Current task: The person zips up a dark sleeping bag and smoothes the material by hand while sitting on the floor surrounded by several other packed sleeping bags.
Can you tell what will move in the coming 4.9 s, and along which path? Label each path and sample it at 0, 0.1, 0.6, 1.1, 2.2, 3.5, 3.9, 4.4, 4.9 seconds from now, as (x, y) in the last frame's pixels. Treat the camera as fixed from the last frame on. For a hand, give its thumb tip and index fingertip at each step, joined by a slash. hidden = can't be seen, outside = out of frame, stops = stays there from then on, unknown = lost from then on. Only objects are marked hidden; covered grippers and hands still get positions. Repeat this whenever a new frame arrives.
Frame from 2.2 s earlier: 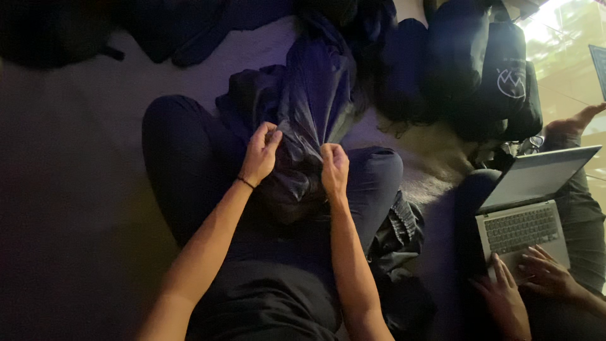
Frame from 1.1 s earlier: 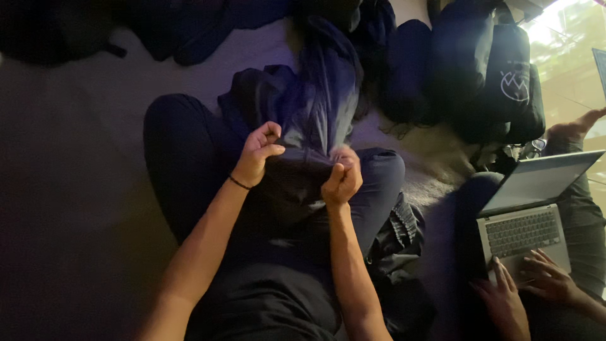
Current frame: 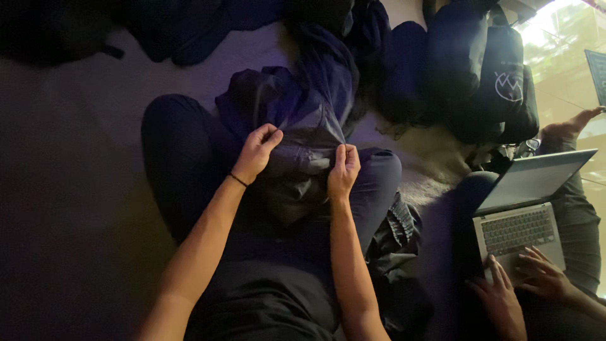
left hand: (282, 133)/(281, 141) (281, 132)/(278, 141) (280, 135)/(274, 129) (282, 132)/(273, 131) (304, 187)/(287, 138) stops

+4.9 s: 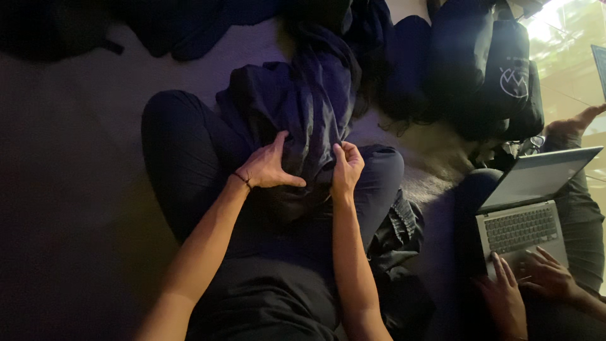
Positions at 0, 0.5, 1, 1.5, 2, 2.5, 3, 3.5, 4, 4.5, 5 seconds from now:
dark unrolled sleeping bag: (298, 116) (298, 116) (299, 116) (299, 115) (296, 115) (303, 119) (305, 107) (330, 97) (325, 93) (327, 89) (320, 103)
left hand: (306, 185)/(288, 133) (307, 185)/(288, 132) (307, 185)/(288, 133) (307, 180)/(287, 131) (308, 180)/(284, 126) (307, 77)/(297, 82) (301, 21)/(296, 26) (371, 37)/(348, 4) (319, 69)/(311, 80) (314, 85)/(291, 59) (304, 145)/(295, 125)
right hand: (336, 143)/(336, 145) (338, 143)/(336, 146) (340, 148)/(339, 148) (339, 143)/(334, 145) (328, 148)/(324, 148) (312, 167)/(312, 170) (308, 195)/(308, 204) (336, 158)/(338, 160) (344, 153)/(350, 157) (328, 148)/(330, 154) (341, 160)/(350, 164)

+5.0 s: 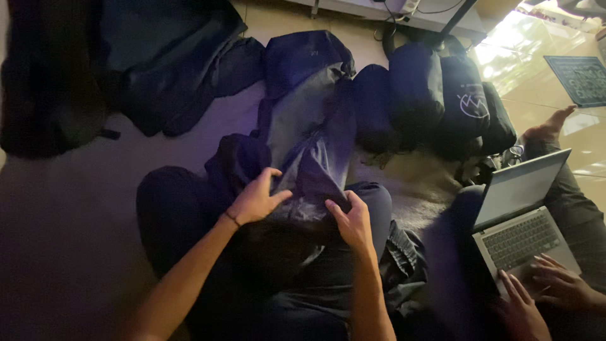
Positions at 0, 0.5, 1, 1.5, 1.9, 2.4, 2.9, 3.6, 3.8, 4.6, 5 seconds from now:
dark unrolled sleeping bag: (298, 152) (300, 148) (300, 147) (299, 148) (298, 147) (298, 144) (295, 143) (297, 141) (294, 139) (292, 144) (293, 136)
left hand: (289, 193)/(278, 175) (260, 194)/(263, 184) (277, 183)/(260, 175) (242, 154)/(242, 160) (245, 160)/(244, 166) (240, 173)/(242, 168) (237, 208)/(244, 203) (279, 240)/(275, 233) (280, 249)/(271, 249) (288, 260)/(279, 257) (294, 244)/(279, 240)
right hand: (326, 202)/(335, 205) (334, 209)/(339, 228) (322, 221)/(320, 213) (322, 205)/(326, 205) (335, 202)/(336, 204) (328, 208)/(326, 208) (330, 230)/(321, 226) (299, 242)/(305, 214) (308, 226)/(308, 227) (313, 160)/(317, 166) (320, 156)/(318, 164)

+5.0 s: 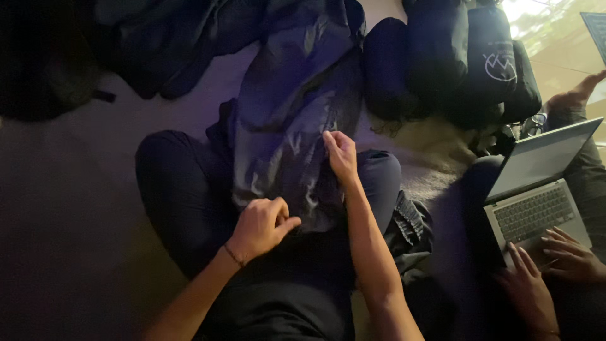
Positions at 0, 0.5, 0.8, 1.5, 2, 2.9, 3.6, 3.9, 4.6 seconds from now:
left hand: (299, 225)/(283, 221) (286, 214)/(281, 202) (301, 211)/(282, 201) (300, 162)/(284, 175) (282, 156)/(275, 158) (300, 187)/(290, 152) (310, 219)/(311, 166) (313, 212)/(299, 158) (294, 177)/(273, 162)
right hand: (325, 133)/(323, 141) (324, 141)/(325, 149) (325, 140)/(326, 150) (299, 186)/(314, 184) (311, 177)/(317, 183) (317, 175)/(319, 173) (321, 103)/(326, 93) (304, 98)/(306, 89) (306, 171)/(311, 155)

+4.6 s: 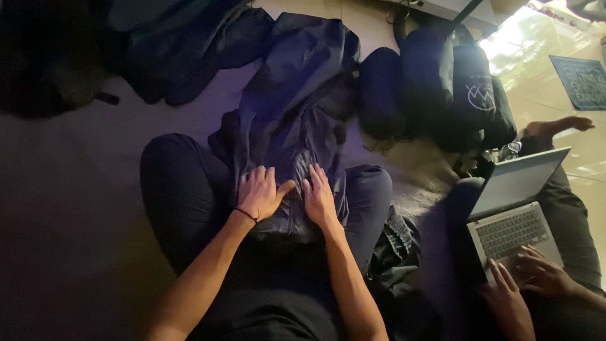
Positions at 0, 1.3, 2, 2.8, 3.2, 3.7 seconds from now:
left hand: (294, 184)/(273, 170) (279, 164)/(276, 168) (300, 224)/(289, 169) (299, 233)/(289, 172) (299, 209)/(281, 170) (302, 212)/(304, 180)
right hand: (304, 181)/(309, 165) (335, 178)/(333, 176) (319, 189)/(333, 178) (305, 187)/(307, 172) (310, 184)/(314, 170) (306, 185)/(313, 171)

